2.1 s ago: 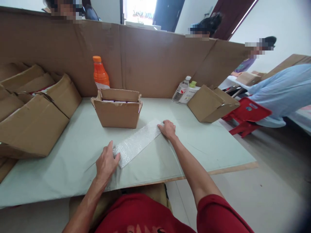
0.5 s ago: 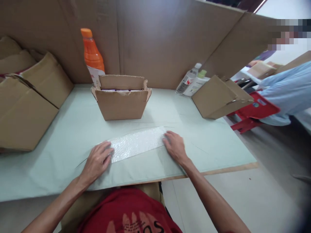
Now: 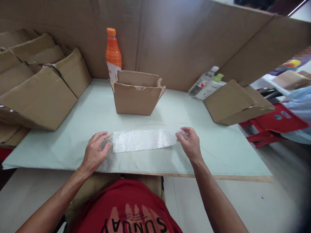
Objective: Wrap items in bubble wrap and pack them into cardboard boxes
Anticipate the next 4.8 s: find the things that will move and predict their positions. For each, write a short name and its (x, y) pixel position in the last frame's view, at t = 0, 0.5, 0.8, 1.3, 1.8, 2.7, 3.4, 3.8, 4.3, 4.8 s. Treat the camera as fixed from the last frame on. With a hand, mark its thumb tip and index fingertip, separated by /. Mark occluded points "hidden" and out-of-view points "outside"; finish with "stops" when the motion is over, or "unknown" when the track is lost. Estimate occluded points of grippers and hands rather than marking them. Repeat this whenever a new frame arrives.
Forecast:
bubble wrap strip: (145, 140) (129, 140) (130, 141) (132, 141) (132, 141) (135, 121) (142, 100) (143, 97) (143, 95) (106, 94)
cardboard box with purple-and-white cartons: (137, 95) (137, 95) (137, 95) (137, 95) (141, 108) (144, 97) (144, 97) (144, 97) (145, 101) (109, 97)
left hand: (110, 142)/(112, 137) (119, 139)/(120, 130) (115, 145)/(118, 135) (118, 114)/(115, 103) (117, 124)/(110, 111) (113, 122)/(110, 106) (127, 101)/(128, 99) (135, 86)/(134, 89) (130, 115)/(124, 104) (104, 125)/(92, 113)
right hand: (175, 133)/(177, 130) (134, 142)/(133, 138) (139, 141)/(136, 140) (154, 112)/(155, 105) (158, 124)/(160, 122) (158, 124)/(157, 113) (160, 103)/(158, 104) (160, 92)/(159, 98) (157, 115)/(160, 110) (129, 103)/(131, 95)

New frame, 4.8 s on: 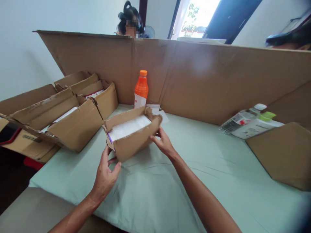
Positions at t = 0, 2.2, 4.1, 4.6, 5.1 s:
bubble wrap strip: (129, 127) (114, 99) stops
cardboard box with purple-and-white cartons: (132, 134) (114, 104) stops
cardboard box with white carton: (284, 155) (308, 160) (155, 154) (144, 148) (141, 144)
long bubble wrap strip: hidden (155, 122) (151, 121) (191, 147) (192, 152)
left hand: (121, 160)/(111, 144) (149, 178)/(153, 172) (131, 159)/(130, 149) (130, 159)/(127, 155) (132, 159)/(127, 154)
right hand: (149, 137)/(152, 127) outside (156, 118)/(158, 116) (199, 162)/(194, 160) (190, 167)/(185, 155)

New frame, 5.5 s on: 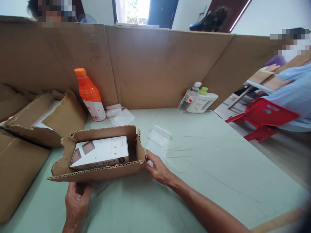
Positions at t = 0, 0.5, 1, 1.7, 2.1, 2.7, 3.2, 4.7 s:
cardboard box with white carton: (101, 156) (105, 155) (104, 155) (98, 157) (96, 156) (96, 155) (103, 153) (110, 143)
long bubble wrap strip: (158, 142) (158, 142) (158, 142) (158, 142) (155, 150) (162, 164) stops
short bubble wrap sheet: (122, 118) (123, 119) (127, 119) (192, 150) (192, 150) (192, 150) (192, 150) (207, 153)
left hand: (92, 180)/(84, 178) (89, 181)/(84, 176) (91, 179)/(85, 172) (90, 180)/(83, 174) (90, 180)/(82, 177) (89, 180)/(83, 177) (87, 176)/(82, 172) (155, 210)/(160, 195)
right hand: (143, 164)/(136, 154) (126, 125)/(125, 121) (133, 114)/(134, 120) (218, 129)/(216, 132) (161, 147)/(159, 142) (170, 111)/(170, 106) (134, 174)/(134, 155) (181, 164)/(181, 157)

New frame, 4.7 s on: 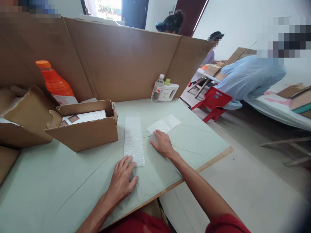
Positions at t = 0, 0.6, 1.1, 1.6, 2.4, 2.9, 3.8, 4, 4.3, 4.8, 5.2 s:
long bubble wrap strip: (134, 140) (134, 140) (134, 140) (134, 140) (134, 138) (134, 139) (133, 143) (133, 151) (136, 159) (134, 161) (131, 178)
short bubble wrap sheet: (164, 125) (159, 152) (155, 171) (136, 171) (136, 154) (135, 152) (134, 158) (134, 168) (135, 175) hidden hidden
left hand: (132, 175)/(135, 164) (142, 163)/(139, 152) (151, 190)/(154, 183) (135, 187)/(136, 182) (129, 149)/(131, 151) (128, 169)/(128, 154) (131, 162)/(131, 151) (131, 177)/(134, 163) (129, 173)/(129, 162) (128, 175)/(124, 165) (129, 181)/(127, 169)
right hand: (152, 140)/(152, 135) (163, 170)/(159, 169) (158, 142)/(158, 139) (141, 136)/(141, 136) (150, 147)/(147, 145) (141, 162)/(137, 162) (143, 166)/(137, 162) (144, 170)/(137, 166) (144, 173)/(141, 167) (139, 171)/(136, 167) (143, 170)/(143, 156)

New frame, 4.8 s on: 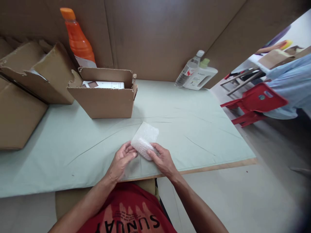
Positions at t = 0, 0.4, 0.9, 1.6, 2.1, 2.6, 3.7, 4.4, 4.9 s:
cardboard box with white carton: (104, 94) (104, 94) (104, 94) (104, 94) (104, 94) (104, 94) (112, 95) (128, 98) (31, 116)
long bubble wrap strip: (144, 140) (139, 154) (133, 163) (129, 143) (123, 149) (135, 74) (125, 83) (138, 83) (43, 88)
left hand: (136, 151)/(134, 141) (137, 156)/(136, 145) (128, 162)/(132, 147) (126, 155)/(129, 141) (126, 157)/(129, 142) (89, 113)/(77, 101) (98, 116)/(88, 105) (110, 122)/(102, 107) (52, 145)/(27, 142)
right hand: (147, 151)/(145, 146) (152, 150)/(155, 138) (153, 156)/(140, 138) (129, 154)/(131, 144) (135, 152)/(132, 136) (143, 71)/(144, 69) (132, 80)/(134, 83) (140, 108)/(144, 103) (74, 112)/(74, 101)

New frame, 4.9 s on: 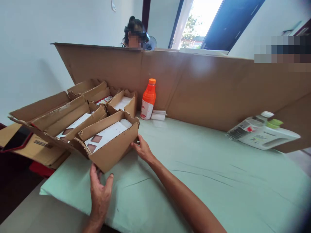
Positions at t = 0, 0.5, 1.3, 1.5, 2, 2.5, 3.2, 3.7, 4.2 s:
cardboard box with white carton: (109, 140) (105, 135) (101, 132) stops
long bubble wrap strip: (126, 124) (115, 118) (109, 118) (109, 118) hidden hidden hidden hidden hidden
left hand: (111, 171)/(96, 159) (112, 170)/(98, 160) (109, 170)/(99, 156) (106, 172)/(96, 157) (104, 172)/(98, 159) (105, 177)/(107, 170) (94, 179)/(96, 170) (90, 178)/(92, 170) (96, 183)/(98, 175)
right hand: (132, 143)/(133, 133) (124, 138)/(127, 130) (115, 169)/(117, 157) (121, 190)/(122, 174) (141, 202)/(141, 184) (145, 205)/(144, 188) (146, 202)/(145, 185) (148, 199)/(146, 183) (150, 202)/(147, 186)

